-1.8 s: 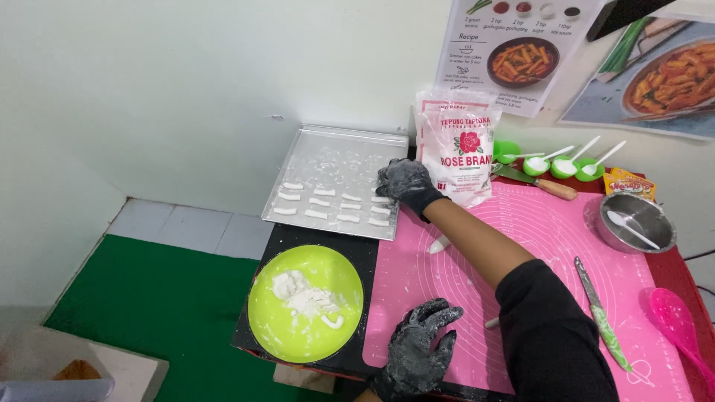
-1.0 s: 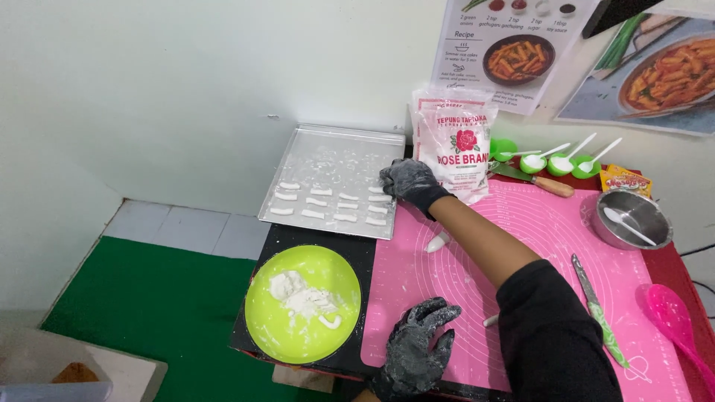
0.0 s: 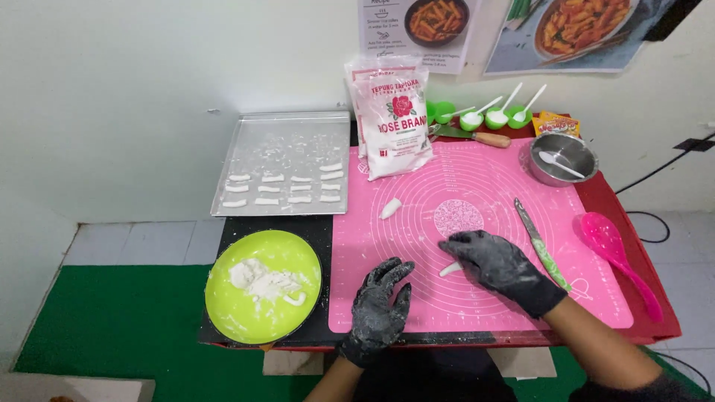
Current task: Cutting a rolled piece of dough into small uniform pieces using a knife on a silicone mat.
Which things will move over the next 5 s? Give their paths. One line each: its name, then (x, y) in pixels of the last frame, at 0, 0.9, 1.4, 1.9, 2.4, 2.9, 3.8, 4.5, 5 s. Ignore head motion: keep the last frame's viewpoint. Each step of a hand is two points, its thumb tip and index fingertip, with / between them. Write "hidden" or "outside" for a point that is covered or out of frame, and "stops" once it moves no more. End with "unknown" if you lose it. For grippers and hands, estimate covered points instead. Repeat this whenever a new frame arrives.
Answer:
right hand: (461, 258)/(440, 242) (463, 268)/(451, 254) (465, 263)/(453, 254) (464, 264)/(454, 254) (464, 267)/(452, 250) (467, 255)/(457, 246) (455, 272)/(450, 240) (447, 284)/(440, 266) (451, 284)/(448, 272)

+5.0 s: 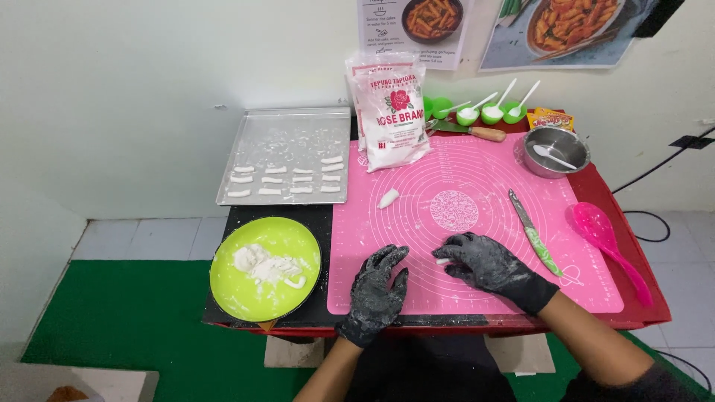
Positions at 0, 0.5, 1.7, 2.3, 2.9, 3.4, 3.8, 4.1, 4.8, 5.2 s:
short white dough stick: (445, 261) (446, 267) (341, 154) (301, 159) (301, 165) (299, 166) (305, 163) stops
tapered white dough piece: (388, 199) (388, 199) (388, 199) (388, 199) (388, 199) (388, 199) (388, 199) (388, 199) (382, 205) (396, 187)
left hand: (408, 270)/(407, 248) (407, 270)/(407, 249) (400, 273)/(402, 251) (391, 270)/(397, 251) (392, 275)/(399, 253) (395, 276)/(401, 254) (394, 275)/(400, 253) (393, 272)/(398, 251) (399, 272)/(402, 250) (401, 272)/(401, 248)
right hand: (444, 271)/(441, 259) (446, 271)/(446, 265) (345, 167)/(335, 153) (300, 158)/(297, 155) (302, 167)/(300, 161) (297, 161)/(296, 162) (305, 145)/(293, 144) (334, 146)/(321, 143) (384, 208)/(374, 200) (395, 193)/(391, 184)

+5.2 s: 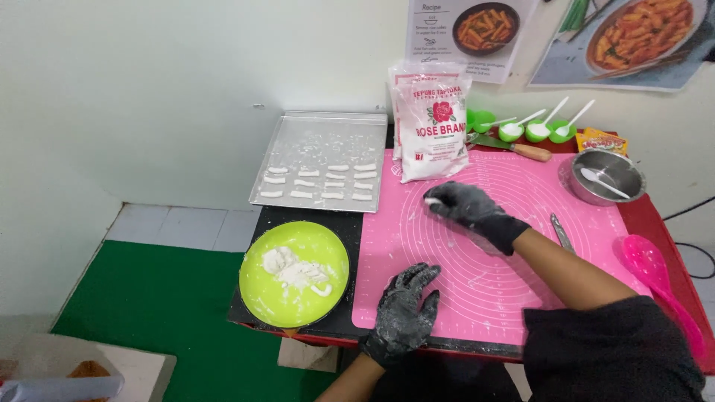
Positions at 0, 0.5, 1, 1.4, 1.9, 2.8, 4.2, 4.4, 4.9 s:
tapered white dough piece: (432, 201) (481, 217) (489, 244) (489, 244) hidden hidden hidden hidden (490, 222)
left hand: (434, 293)/(436, 268) (437, 290)/(437, 266) (455, 245)/(434, 210) (444, 208)/(421, 181) (437, 205)/(418, 187) (432, 206)/(414, 184) (434, 208)/(415, 187) stops
right hand: (431, 208)/(427, 198) (484, 205)/(476, 205) (515, 207)/(506, 202) (467, 188)/(488, 162) (451, 211)/(469, 185) (461, 244)/(476, 214) (451, 257)/(464, 222) (454, 265)/(465, 229) (460, 171)/(472, 143)

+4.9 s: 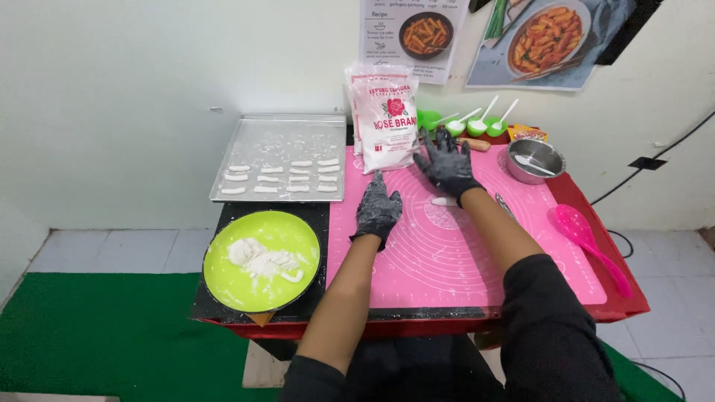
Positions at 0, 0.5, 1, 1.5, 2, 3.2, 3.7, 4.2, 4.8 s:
tapered white dough piece: (444, 201) hidden hidden hidden hidden hidden (456, 239) hidden hidden
left hand: (397, 190)/(378, 174) (397, 191)/(379, 175) (398, 195)/(383, 177) (408, 207)/(395, 186) stops
right hand: (414, 156)/(421, 132) (420, 163)/(439, 150) (425, 208)/(437, 181) (408, 158)/(427, 139) (406, 199)/(418, 173) (412, 212)/(414, 182) (480, 222)/(496, 189) (414, 198)/(432, 168) (412, 184)/(428, 159)

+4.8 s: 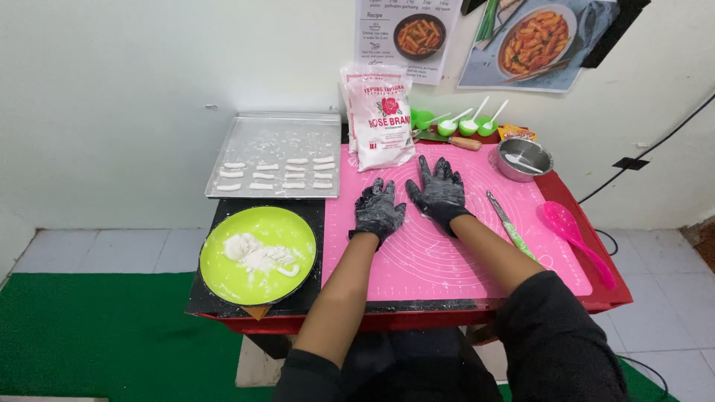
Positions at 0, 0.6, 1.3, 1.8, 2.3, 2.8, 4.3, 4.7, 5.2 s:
tapered white dough piece: hidden hidden (424, 213) (428, 230) (446, 249) hidden hidden (424, 211) hidden
right hand: (407, 181)/(422, 157) (423, 225)/(426, 192) (402, 175)/(418, 153) (408, 197)/(418, 170) (449, 221)/(452, 193) (413, 230)/(421, 200) (415, 221)/(422, 190) (405, 172)/(422, 149) (409, 196)/(421, 168)

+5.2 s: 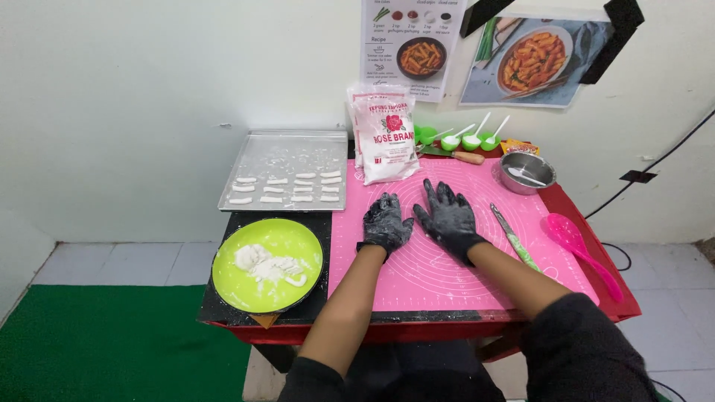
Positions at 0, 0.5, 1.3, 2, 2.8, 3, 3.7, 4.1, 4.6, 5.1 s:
right hand: (413, 208)/(424, 181) (411, 207)/(427, 180) (416, 192)/(425, 171) (424, 205)/(434, 182) (415, 200)/(423, 174) (419, 211)/(426, 185) (420, 187)/(422, 166) (410, 185)/(421, 168) (417, 223)/(421, 196) (407, 199)/(419, 171)

